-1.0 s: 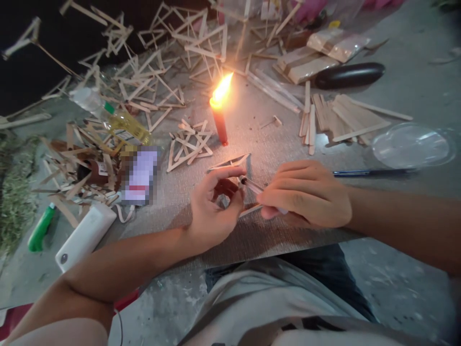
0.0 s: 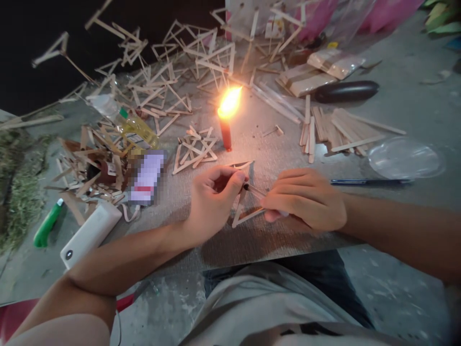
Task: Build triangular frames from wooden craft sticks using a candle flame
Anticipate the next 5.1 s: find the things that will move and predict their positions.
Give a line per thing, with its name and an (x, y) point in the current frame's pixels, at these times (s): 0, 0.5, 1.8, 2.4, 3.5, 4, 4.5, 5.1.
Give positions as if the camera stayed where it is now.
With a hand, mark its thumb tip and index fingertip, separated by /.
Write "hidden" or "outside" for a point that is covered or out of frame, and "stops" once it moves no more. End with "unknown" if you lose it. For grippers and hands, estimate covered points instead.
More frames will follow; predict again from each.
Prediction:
wooden craft stick triangular frame: (243, 205) (247, 206) (253, 205) (254, 205) (257, 207) stops
translucent hot glue stick: (259, 195) (262, 195) (277, 194) (273, 193) (275, 199) (279, 183) (276, 193) (271, 190)
left hand: (243, 172)/(246, 181) (244, 172)/(246, 180) (243, 172)/(245, 180) (243, 172)/(245, 179) (260, 204)/(248, 184) (255, 204)/(249, 182) stops
right hand: (266, 216)/(263, 210) (271, 218)/(266, 213) (276, 205)/(274, 204) (273, 204)/(270, 203) (292, 211)/(281, 208) (291, 195)/(286, 201) (291, 198)/(286, 206) (285, 196)/(277, 203)

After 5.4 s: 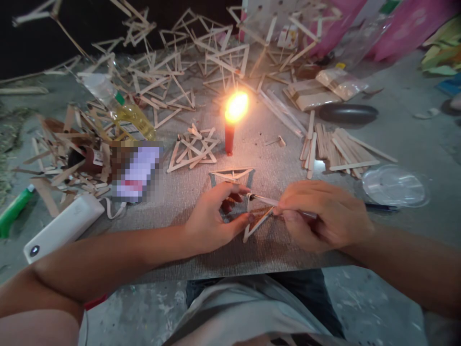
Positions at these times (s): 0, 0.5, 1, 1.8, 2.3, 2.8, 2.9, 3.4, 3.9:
translucent hot glue stick: (274, 203) (270, 197) (302, 150) (288, 142) hidden hidden hidden (279, 153) (279, 153)
clear bottle of yellow drink with white cap: (126, 111) (126, 111) (126, 111) (126, 111) (126, 111) (126, 111) (126, 111) (125, 114) (43, 121)
right hand: (288, 208)/(281, 215) (283, 195)/(278, 200) (306, 144)/(301, 130) (279, 142)/(279, 136) unknown

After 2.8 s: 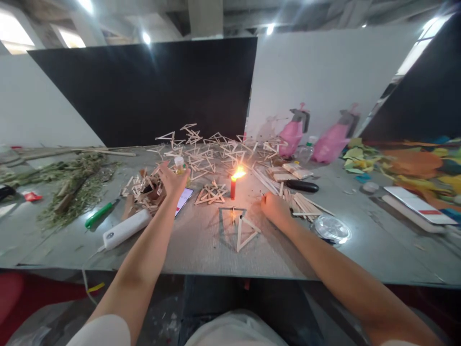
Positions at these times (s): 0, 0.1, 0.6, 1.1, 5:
clear bottle of yellow drink with white cap: (180, 167) (180, 167) (180, 171) (169, 171) outside
left hand: (187, 170)/(168, 162) (189, 172)/(169, 162) (189, 177)/(182, 174) (186, 171)/(171, 161) outside/(332, 343)
right hand: (260, 203)/(265, 198) (260, 202)/(265, 198) (268, 191)/(273, 193) (275, 186)/(274, 194) outside/(340, 321)

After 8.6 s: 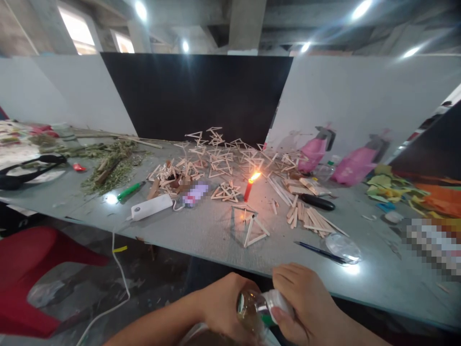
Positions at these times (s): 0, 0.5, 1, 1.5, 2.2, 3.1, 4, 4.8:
clear bottle of yellow drink with white cap: (256, 309) (207, 184) (213, 168) (215, 172) stops
left hand: outside/(253, 319) (222, 185)/(214, 177) (221, 171)/(214, 166) (217, 169)/(215, 168) (253, 227)/(252, 216) (250, 229)/(255, 217) stops
right hand: (267, 304)/(280, 307) (250, 305)/(264, 304) unknown

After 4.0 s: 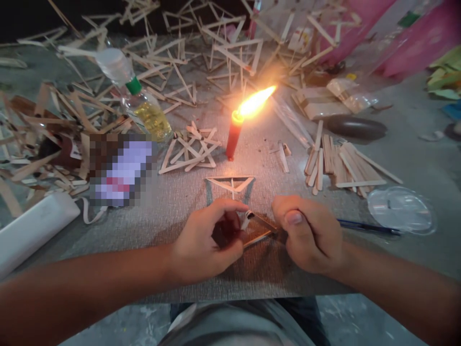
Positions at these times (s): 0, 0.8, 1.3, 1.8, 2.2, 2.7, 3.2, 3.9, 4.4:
left hand: (241, 237)/(249, 213) (244, 238)/(250, 214) (242, 237)/(250, 213) (241, 236)/(250, 214) (240, 240)/(251, 214) (239, 242)/(251, 220) (241, 243)/(252, 219) (243, 245)/(252, 220) (248, 245)/(251, 219)
right hand: (285, 212)/(286, 233) (245, 230)/(262, 222) (257, 219)/(267, 214) (258, 213)/(266, 219) (260, 228)/(276, 221) (249, 227)/(269, 217) (275, 234)/(272, 239) (251, 238)/(266, 231) (240, 244)/(271, 229)

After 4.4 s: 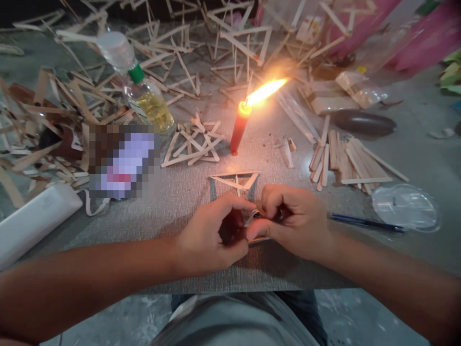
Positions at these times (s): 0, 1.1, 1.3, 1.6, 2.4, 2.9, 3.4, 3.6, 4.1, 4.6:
left hand: (252, 239)/(255, 213) (243, 234)/(256, 213) (243, 234)/(255, 212) (242, 235)/(255, 210) (244, 233)/(252, 211) (244, 232)/(252, 211) (243, 232)/(252, 210) (243, 233)/(252, 210) (245, 235)/(252, 210) (248, 233)/(249, 209)
right hand: (245, 238)/(276, 223) (257, 218)/(275, 220) (263, 230)/(281, 234) (278, 230)/(275, 241) (257, 224)/(275, 227) (254, 210)/(255, 213) (266, 220)/(263, 218) (270, 216)/(260, 216) (269, 231)/(258, 232) (259, 230)/(248, 222)

